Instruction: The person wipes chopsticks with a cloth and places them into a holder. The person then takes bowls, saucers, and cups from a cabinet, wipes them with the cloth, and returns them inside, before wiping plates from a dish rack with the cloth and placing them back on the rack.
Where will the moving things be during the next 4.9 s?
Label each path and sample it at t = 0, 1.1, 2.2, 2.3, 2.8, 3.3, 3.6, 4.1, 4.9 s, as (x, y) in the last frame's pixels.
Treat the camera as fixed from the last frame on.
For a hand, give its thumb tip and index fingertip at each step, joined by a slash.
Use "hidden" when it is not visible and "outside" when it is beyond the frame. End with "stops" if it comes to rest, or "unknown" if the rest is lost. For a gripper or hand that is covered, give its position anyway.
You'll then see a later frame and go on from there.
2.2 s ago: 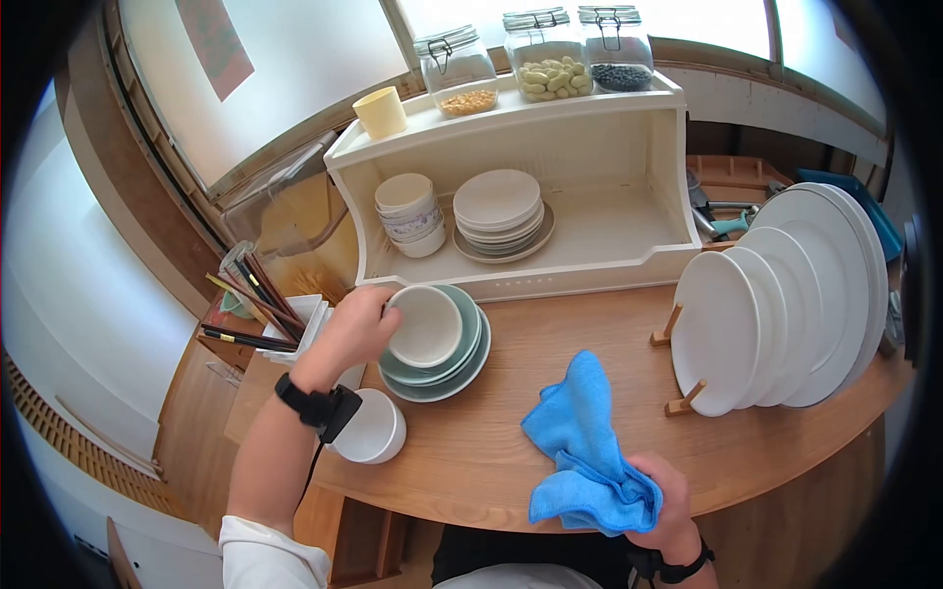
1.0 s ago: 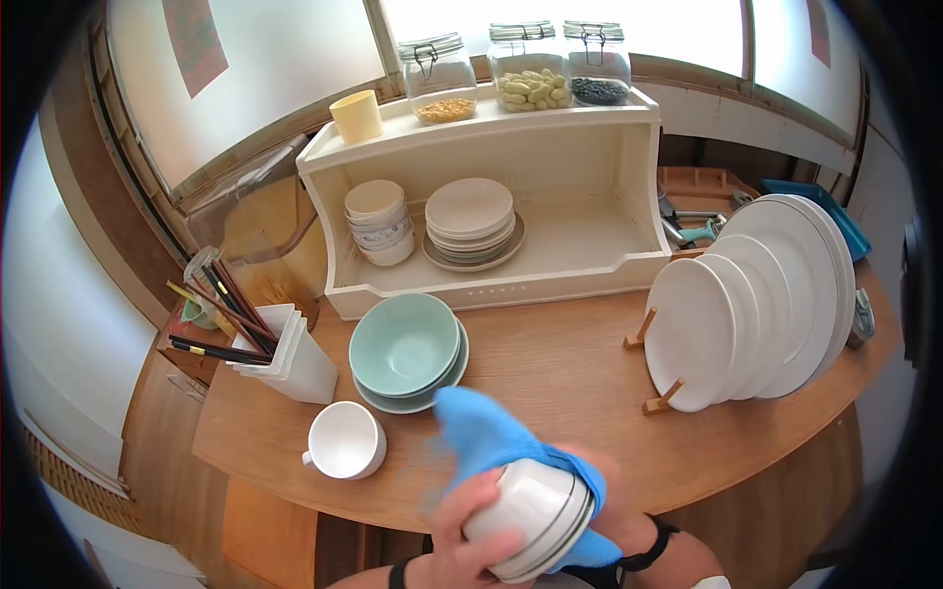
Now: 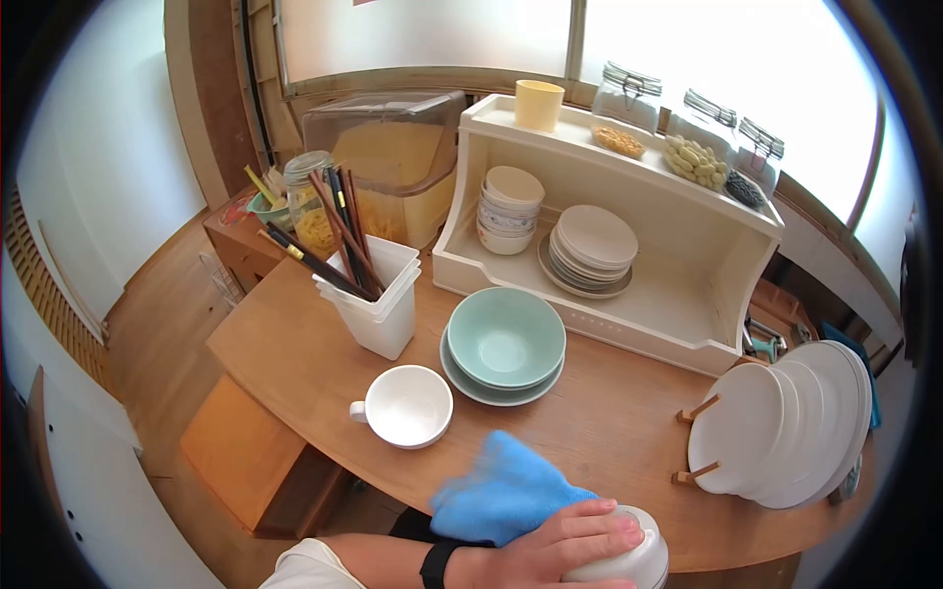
blue cloth: (504, 493) (518, 492) (700, 479) (565, 489) (716, 505) (733, 491) (497, 524) (583, 487) (523, 509)
left hand: outside/(629, 587) outside outside/(650, 567) outside/(636, 578) outside/(643, 577) (616, 587)/(650, 558) outside/(635, 574) outside/(631, 582) outside/(628, 575)
right hand: (595, 509)/(570, 521) (604, 499)/(624, 507) (658, 526)/(685, 511) (658, 528)/(682, 513) (654, 532)/(674, 516) (650, 529)/(665, 514) (649, 531)/(662, 516) (647, 530)/(657, 516) (638, 532)/(645, 516)

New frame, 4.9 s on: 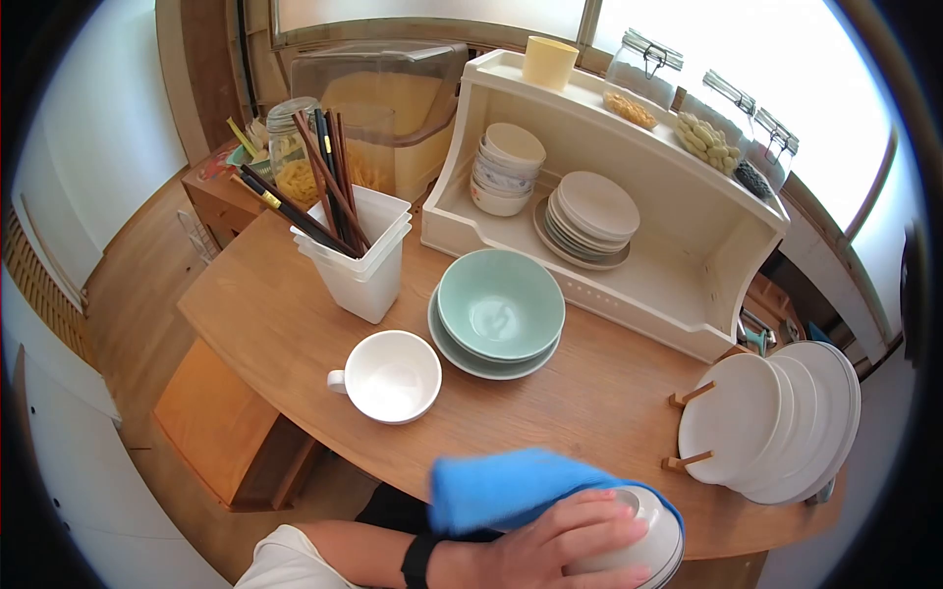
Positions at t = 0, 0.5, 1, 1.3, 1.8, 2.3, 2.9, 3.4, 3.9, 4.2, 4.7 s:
blue cloth: (508, 487) (607, 473) (703, 474) (633, 447) (637, 447) (607, 514) (597, 540) (603, 569) (625, 524) (610, 517) (604, 513)
small white bowl with dark stripes: (626, 539) (618, 551) (607, 537) (611, 543) (592, 541) (569, 461) (577, 497) (563, 509) (348, 376) (384, 368) (387, 369)
left hand: (610, 588)/(641, 576) outside/(626, 586) outside/(656, 541) outside/(654, 541) (587, 586)/(619, 506) (537, 435)/(550, 412) (583, 562)/(585, 464) (558, 578)/(577, 472) (314, 355)/(333, 326) (359, 342)/(372, 320) (363, 352)/(378, 331)
right hand: (625, 516)/(633, 501) (622, 517)/(629, 502) (622, 512)/(631, 495) (610, 487)/(624, 462) (590, 519)/(615, 485) (616, 526)/(638, 499) (548, 550)/(563, 501) (567, 565)/(549, 526) (671, 536)/(656, 523) (642, 537)/(640, 521) (670, 535)/(645, 514)

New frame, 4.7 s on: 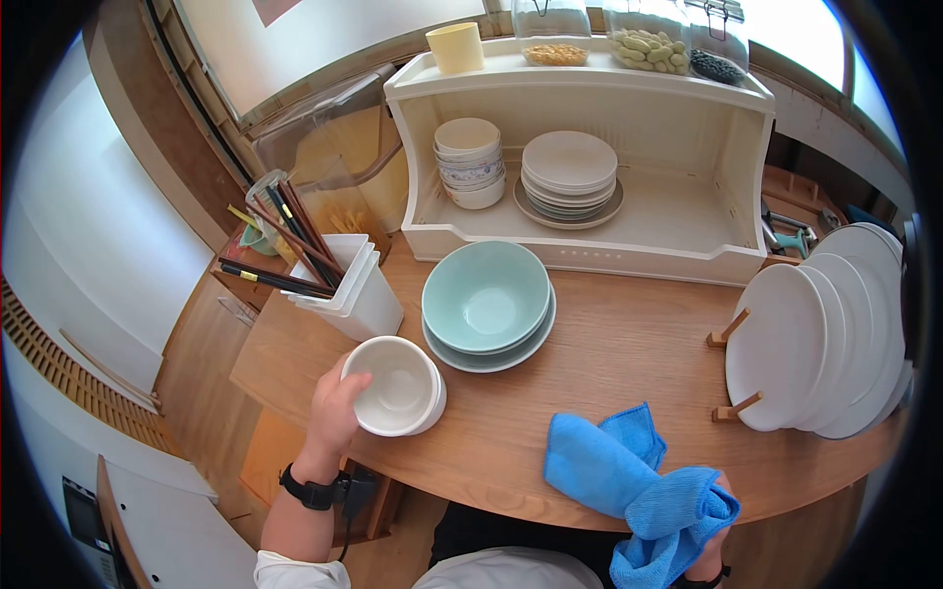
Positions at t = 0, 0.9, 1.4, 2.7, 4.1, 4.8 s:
blue cloth: (639, 489) (633, 489) (632, 487) (633, 491) (620, 419) (612, 406)
mint green bowl: (486, 296) (486, 296) (486, 296) (472, 287) (640, 509) (603, 504)
left hand: (363, 376)/(378, 355) (367, 350)/(389, 353) (368, 358)/(364, 332) (427, 256)/(420, 241) outside/(531, 557) (566, 552)/(577, 468)
right hand: (715, 507)/(691, 482) (690, 513)/(681, 483) (682, 513)/(682, 481) (664, 512)/(678, 480) (632, 481)/(654, 427) (646, 454)/(641, 424)

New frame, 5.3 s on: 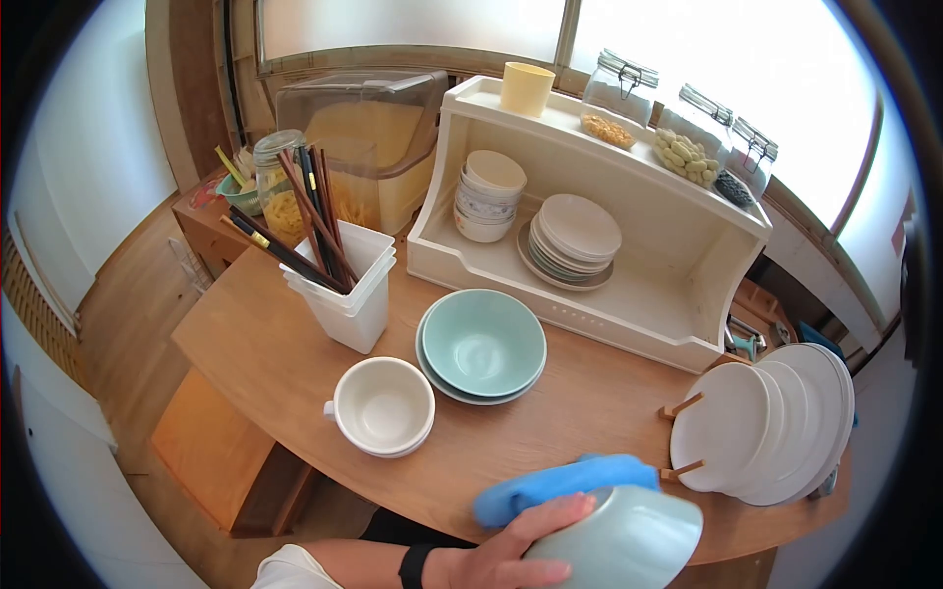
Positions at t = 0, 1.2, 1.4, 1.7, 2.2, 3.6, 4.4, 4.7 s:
blue cloth: (567, 483) (607, 451) (521, 494) (691, 472) (607, 525) (675, 497) (692, 489) (500, 480)
mint green bowl: (619, 540) (612, 551) (625, 542) (592, 556) (554, 461) (543, 466) (586, 559) (596, 530)
left hand: outside/(567, 564) outside/(598, 542) outside/(599, 554) outside/(593, 543) (487, 448)/(518, 419) (476, 436)/(517, 427) outside/(577, 515) (553, 571)/(557, 484)
right hand: (569, 494)/(599, 411) (608, 451)/(550, 444) (618, 453)/(564, 441) (611, 467)/(568, 445) (639, 530)/(652, 493) (617, 523)/(645, 486) (646, 482)/(666, 445) (598, 501)/(632, 468)

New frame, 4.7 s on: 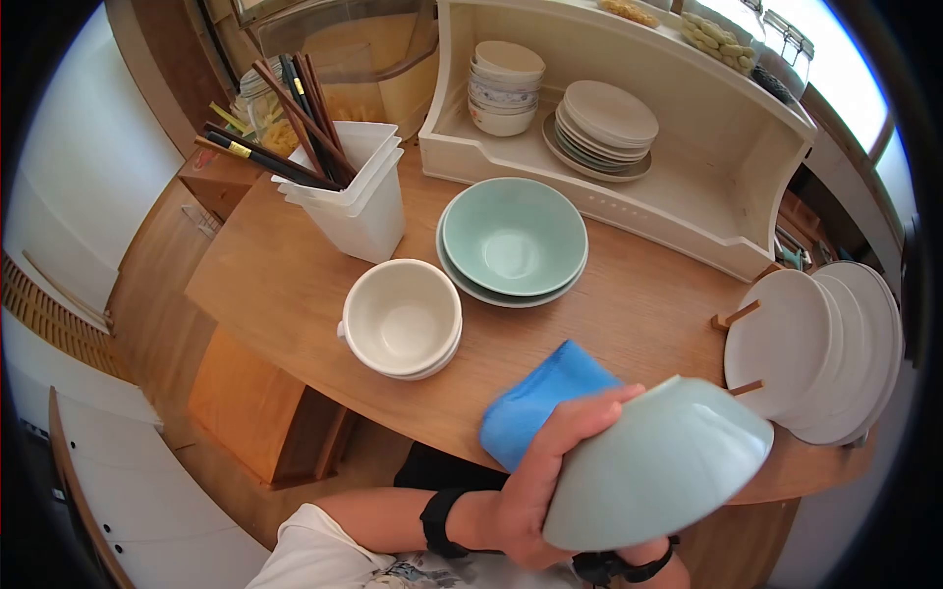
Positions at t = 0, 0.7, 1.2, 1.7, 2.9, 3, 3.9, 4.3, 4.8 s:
blue cloth: (542, 401) (715, 473) (693, 467) (678, 461) (673, 452) (673, 450) (696, 415) (713, 445) (702, 439)
mint green bowl: (656, 464) (667, 359) (664, 331) stops
mint green bowl: (514, 237) (514, 237) (514, 237) (514, 237) (512, 228) (508, 217) (666, 493) (635, 528) (598, 480)
left hand: (608, 522)/(617, 406) (636, 357)/(630, 349) (639, 331)/(629, 340) (639, 260)/(590, 214) (488, 185)/(476, 181) (481, 169)/(467, 171) (624, 574)/(663, 479) outside/(631, 492) (565, 557)/(589, 409)
right hand: (655, 426)/(692, 385) (710, 494)/(738, 458) (700, 507)/(721, 479) (679, 505)/(702, 473) (635, 502)/(683, 461) (639, 504)/(688, 463) (721, 429)/(718, 364) (709, 451)/(735, 391) (614, 499)/(659, 438)

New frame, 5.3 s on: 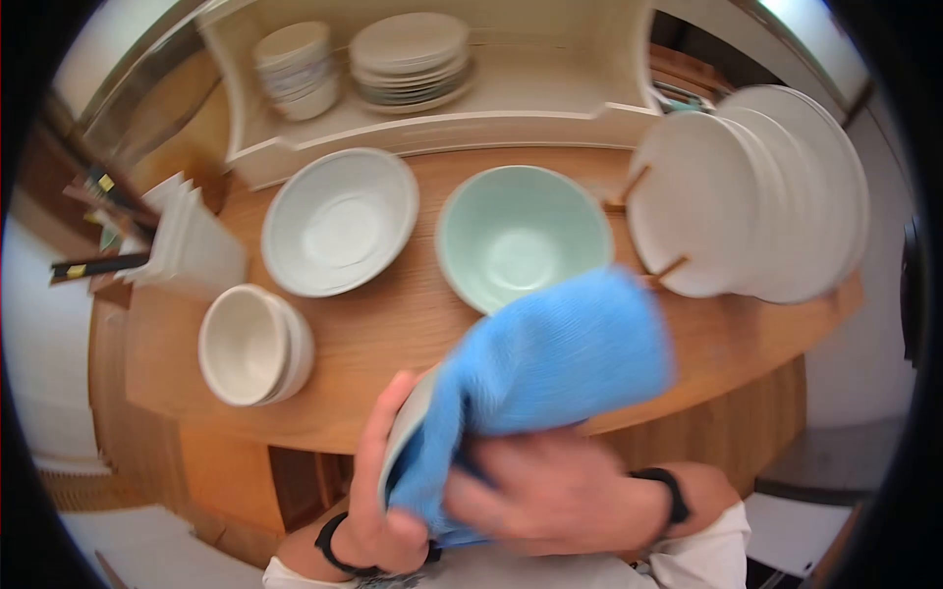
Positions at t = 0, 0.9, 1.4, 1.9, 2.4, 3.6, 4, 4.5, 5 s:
blue cloth: (530, 375) (527, 411) (721, 371) (473, 374) (648, 341) (598, 340) (631, 335) (591, 355) (643, 428)
mint green bowl: (420, 434) (434, 410) (422, 428) (529, 506) (524, 429) (496, 421) (535, 445) (483, 407) (474, 390)
left hand: (409, 530)/(391, 370) (376, 530)/(389, 371) (362, 510)/(377, 362) (403, 514)/(431, 423) (433, 469)/(444, 368) (446, 508)/(434, 350) (412, 543)/(444, 397) (385, 508)/(367, 362) (323, 408)/(416, 345)
right hand: (472, 496)/(438, 457) (452, 451)/(419, 390) (727, 354)/(770, 301) (504, 283)/(487, 204) (633, 535)/(628, 476) (570, 433)/(596, 363) (588, 441)/(610, 362) (537, 431)/(539, 370) (563, 454)/(551, 394)

